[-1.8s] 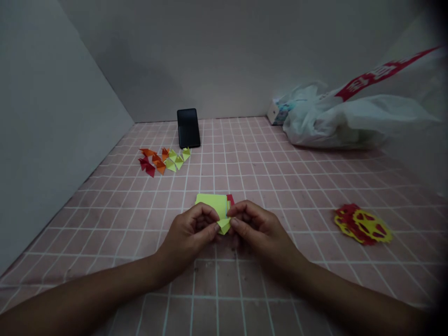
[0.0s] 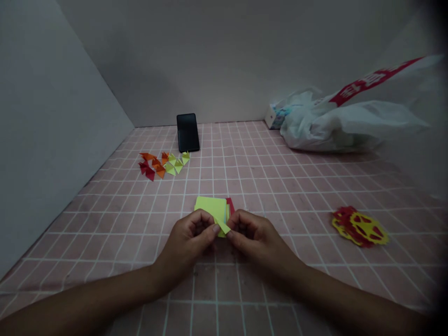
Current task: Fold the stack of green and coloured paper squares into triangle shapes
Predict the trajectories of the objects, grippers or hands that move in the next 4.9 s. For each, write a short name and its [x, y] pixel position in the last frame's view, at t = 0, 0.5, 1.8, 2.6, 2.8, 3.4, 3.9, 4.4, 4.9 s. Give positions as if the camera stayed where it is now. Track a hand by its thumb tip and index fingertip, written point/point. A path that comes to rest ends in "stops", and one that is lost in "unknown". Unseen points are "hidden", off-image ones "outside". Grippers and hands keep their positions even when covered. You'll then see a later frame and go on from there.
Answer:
left hand: [223, 227]/[215, 232] [221, 226]/[215, 221] [216, 222]/[214, 233] [218, 222]/[213, 234] [219, 223]/[213, 235] [218, 222]/[218, 228] [218, 225]/[215, 233] [221, 225]/[219, 233] [216, 221]/[212, 232]
right hand: [226, 233]/[232, 237] [227, 233]/[233, 243] [234, 238]/[228, 241] [224, 230]/[230, 238] [223, 231]/[230, 243] [226, 226]/[232, 237] [226, 234]/[232, 244] [228, 235]/[236, 246] [224, 233]/[230, 247]

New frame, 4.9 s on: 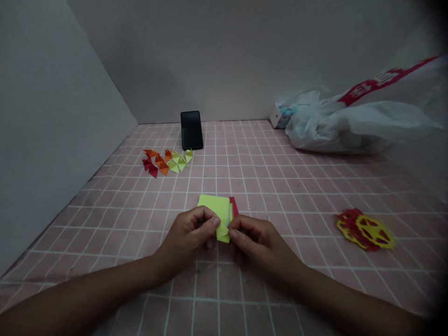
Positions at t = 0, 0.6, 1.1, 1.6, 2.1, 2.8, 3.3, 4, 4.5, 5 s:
small folded yellow-green paper: [223, 232] [224, 227] [223, 230] [222, 235] [226, 230] [227, 237] [226, 238] [226, 240] [225, 242] [227, 244]
left hand: [220, 219]/[216, 231] [227, 230]/[222, 229] [225, 228]/[217, 237] [219, 219]/[216, 239] [226, 223]/[217, 228] [226, 227]/[220, 234] [228, 226]/[222, 235] [225, 230]/[220, 236] [225, 231]/[222, 237] [226, 235]/[222, 240]

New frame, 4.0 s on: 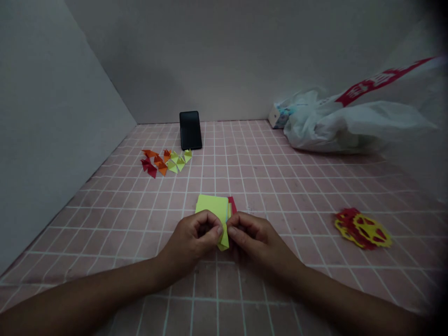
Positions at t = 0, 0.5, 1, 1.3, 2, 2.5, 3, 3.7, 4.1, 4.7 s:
small folded yellow-green paper: [224, 240] [224, 242] [226, 244] [226, 244] [227, 241] [226, 232] [225, 225] [225, 223] [226, 224] [226, 227]
left hand: [223, 230]/[219, 236] [224, 230]/[220, 237] [224, 235]/[221, 239] [226, 236]/[222, 240] [230, 236]/[224, 239] [228, 230]/[218, 233] [225, 229]/[218, 231] [228, 230]/[219, 229] [223, 229]/[218, 231] [222, 229]/[218, 228]

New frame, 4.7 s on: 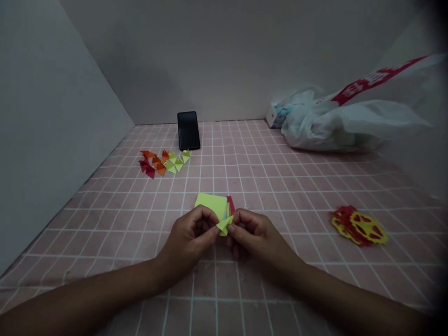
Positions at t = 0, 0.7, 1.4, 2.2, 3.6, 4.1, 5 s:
small folded yellow-green paper: [224, 226] [225, 229] [224, 231] [225, 233] stops
left hand: [220, 228]/[216, 227] [215, 230]/[219, 231] [218, 229]/[221, 227] [217, 230]/[222, 237] [217, 232]/[223, 236] [215, 233]/[222, 240] [215, 235]/[225, 241]

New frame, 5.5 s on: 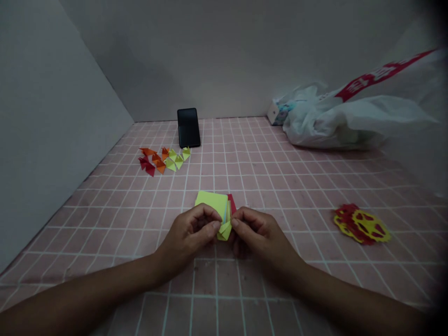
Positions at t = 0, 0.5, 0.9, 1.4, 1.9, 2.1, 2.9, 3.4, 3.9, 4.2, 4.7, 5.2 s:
left hand: [221, 224]/[221, 225] [226, 226]/[221, 234] [225, 224]/[221, 234] [226, 229]/[221, 237] [224, 231]/[219, 235] [225, 231]/[218, 237] [220, 228]/[215, 232] [222, 229]/[222, 235] [218, 227]/[220, 232] [223, 229]/[221, 235] [221, 228]/[220, 228] [217, 231]/[216, 237]
right hand: [229, 219]/[232, 233] [228, 222]/[231, 236] [227, 224]/[228, 237] [226, 227]/[230, 241] [228, 222]/[233, 237] [228, 221]/[234, 236] [227, 226]/[234, 236] [226, 227]/[228, 239] [225, 225]/[229, 225] [225, 227]/[231, 237] [225, 231]/[226, 235] [225, 235]/[225, 240]

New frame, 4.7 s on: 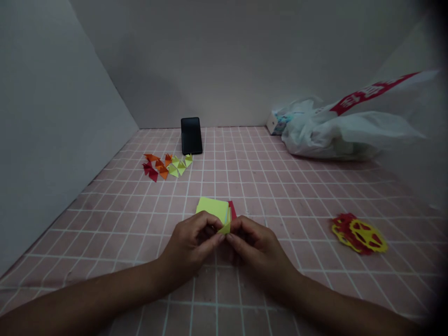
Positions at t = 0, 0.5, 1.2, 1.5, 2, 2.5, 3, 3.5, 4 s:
left hand: [222, 234]/[221, 234] [218, 237]/[217, 243] [214, 237]/[219, 234] [214, 235]/[218, 233] [215, 235]/[218, 236] [215, 232]/[217, 232] [220, 231]/[222, 233] [216, 227]/[222, 228] [219, 231]/[225, 227]
right hand: [225, 237]/[227, 241] [226, 241]/[226, 246] [231, 236]/[226, 243] [232, 234]/[228, 238] [233, 234]/[227, 242] [228, 233]/[226, 236] [230, 231]/[231, 241] [233, 228]/[234, 239] [232, 226]/[233, 238]

